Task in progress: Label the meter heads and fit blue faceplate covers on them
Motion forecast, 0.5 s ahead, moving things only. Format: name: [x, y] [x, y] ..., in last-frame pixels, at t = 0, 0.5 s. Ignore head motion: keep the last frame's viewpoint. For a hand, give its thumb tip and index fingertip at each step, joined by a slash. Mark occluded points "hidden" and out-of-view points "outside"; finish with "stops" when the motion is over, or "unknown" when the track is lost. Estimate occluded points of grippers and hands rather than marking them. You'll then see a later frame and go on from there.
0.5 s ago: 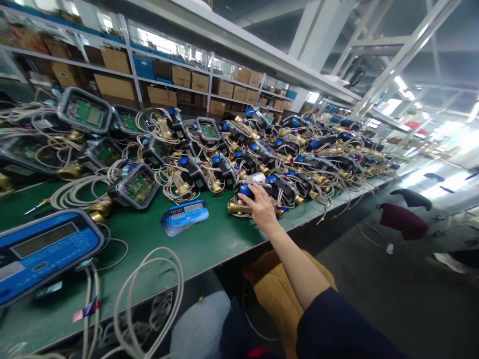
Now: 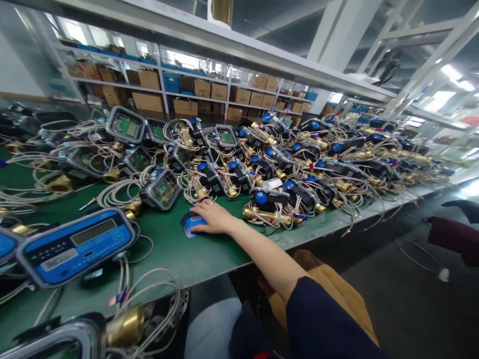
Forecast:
blue faceplate cover: [193, 223] [211, 221]
right hand: [193, 228]/[190, 210] [208, 236]/[212, 207]

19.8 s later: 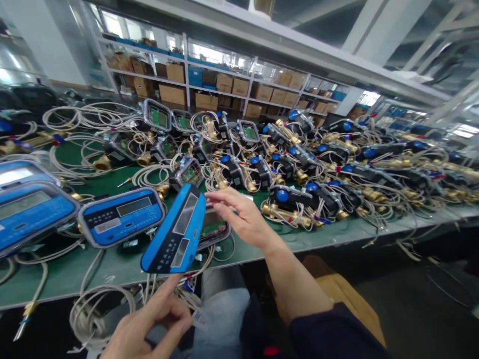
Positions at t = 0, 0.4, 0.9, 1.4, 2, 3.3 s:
blue faceplate cover: [176, 231] [199, 234] [213, 239] [203, 243] [186, 254] [184, 255]
small QR code sticker: hidden hidden hidden [152, 267] [165, 264] [164, 264]
left hand: [182, 309]/[181, 266] [175, 309]/[188, 270] [162, 291]/[169, 267] [137, 276]/[107, 247] [110, 279]/[111, 246] [133, 275]/[111, 248]
right hand: [214, 206]/[202, 196] [225, 222]/[230, 212] [240, 228]/[243, 231] [234, 233]/[236, 236] [219, 240]/[222, 244] [215, 239]/[218, 244]

